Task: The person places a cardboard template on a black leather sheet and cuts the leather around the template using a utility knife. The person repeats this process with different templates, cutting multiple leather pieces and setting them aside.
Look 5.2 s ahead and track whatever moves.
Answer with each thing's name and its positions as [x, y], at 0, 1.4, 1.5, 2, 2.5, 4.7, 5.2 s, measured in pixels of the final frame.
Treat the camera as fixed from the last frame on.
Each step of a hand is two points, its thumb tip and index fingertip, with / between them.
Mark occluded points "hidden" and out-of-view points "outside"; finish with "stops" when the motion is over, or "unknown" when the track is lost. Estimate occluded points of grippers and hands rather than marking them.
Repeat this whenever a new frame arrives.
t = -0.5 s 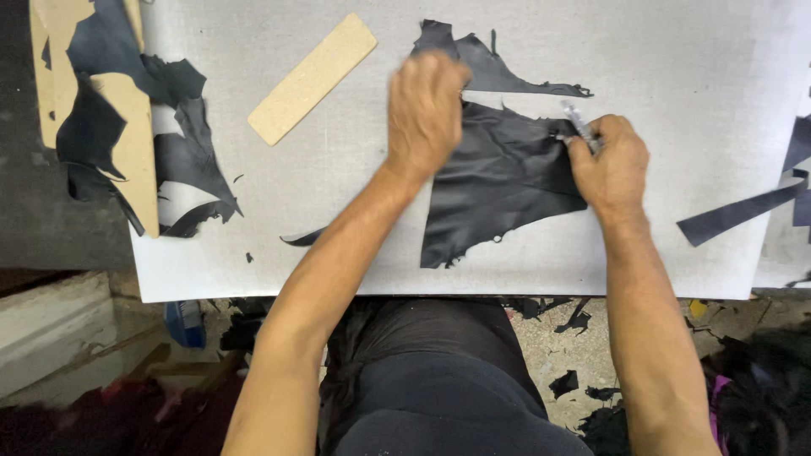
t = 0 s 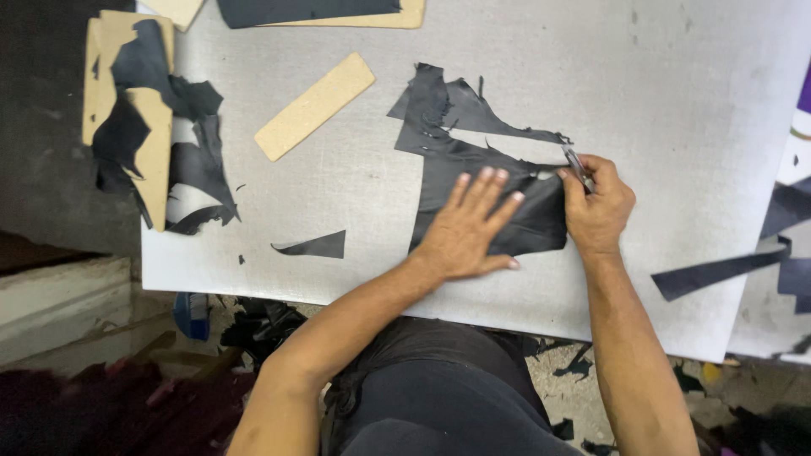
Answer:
black leather sheet: [488, 190] [492, 192] [493, 194] [457, 182] [471, 206] [469, 194] [469, 194]
utility knife: [578, 168] [465, 266] [483, 262] [579, 221] [563, 245] hidden hidden
large tapered cardboard template: [143, 127] [143, 127] [143, 127] [143, 127] [143, 127] [243, 173] [246, 173]
black leather scrap: [119, 137] [119, 137] [119, 137] [119, 137] [119, 137] [213, 174] [207, 180]
dark gray-green leather scrap: [142, 61] [142, 61] [142, 61] [142, 61] [142, 61] [284, 144] [289, 148]
left hand: [520, 266]/[518, 192] [472, 132]/[473, 132] [485, 125]/[489, 120] [409, 214]/[402, 198] [464, 261]/[454, 212] [194, 105]/[197, 95] [141, 54]/[122, 19]
right hand: [566, 169]/[581, 162] [469, 270]/[467, 251] [489, 259]/[489, 246] [556, 229]/[560, 234] [544, 254]/[563, 246] unknown

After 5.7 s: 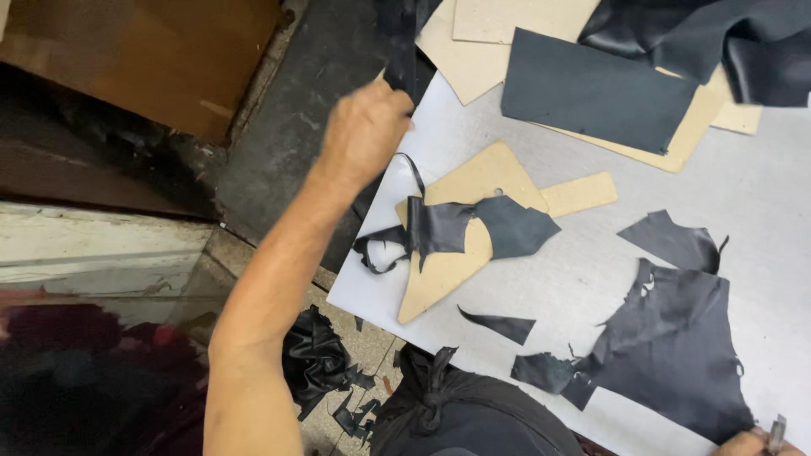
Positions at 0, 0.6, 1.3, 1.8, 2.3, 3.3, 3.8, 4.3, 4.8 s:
utility knife: [777, 433] [753, 433] [769, 447] [737, 400] [615, 346] outside [588, 383] [604, 408] [633, 413]
short rectangular cardboard template with hole: hidden [357, 174] [635, 374] [647, 384] [650, 384] [644, 388] [653, 396] [657, 400] [646, 394]
left hand: [399, 120]/[398, 107] [339, 195]/[337, 159] [631, 434]/[643, 386] outside/[646, 398] outside/[626, 395] [656, 421]/[711, 404] [655, 385]/[651, 381] [630, 377]/[673, 396] [603, 366]/[661, 390]
right hand: [757, 431]/[759, 434] [741, 427]/[745, 434] [743, 451]/[745, 441] [745, 432]/[749, 403] [629, 373]/[620, 341] outside [581, 388]/[595, 368] [621, 439]/[613, 413] [679, 455]/[654, 419]

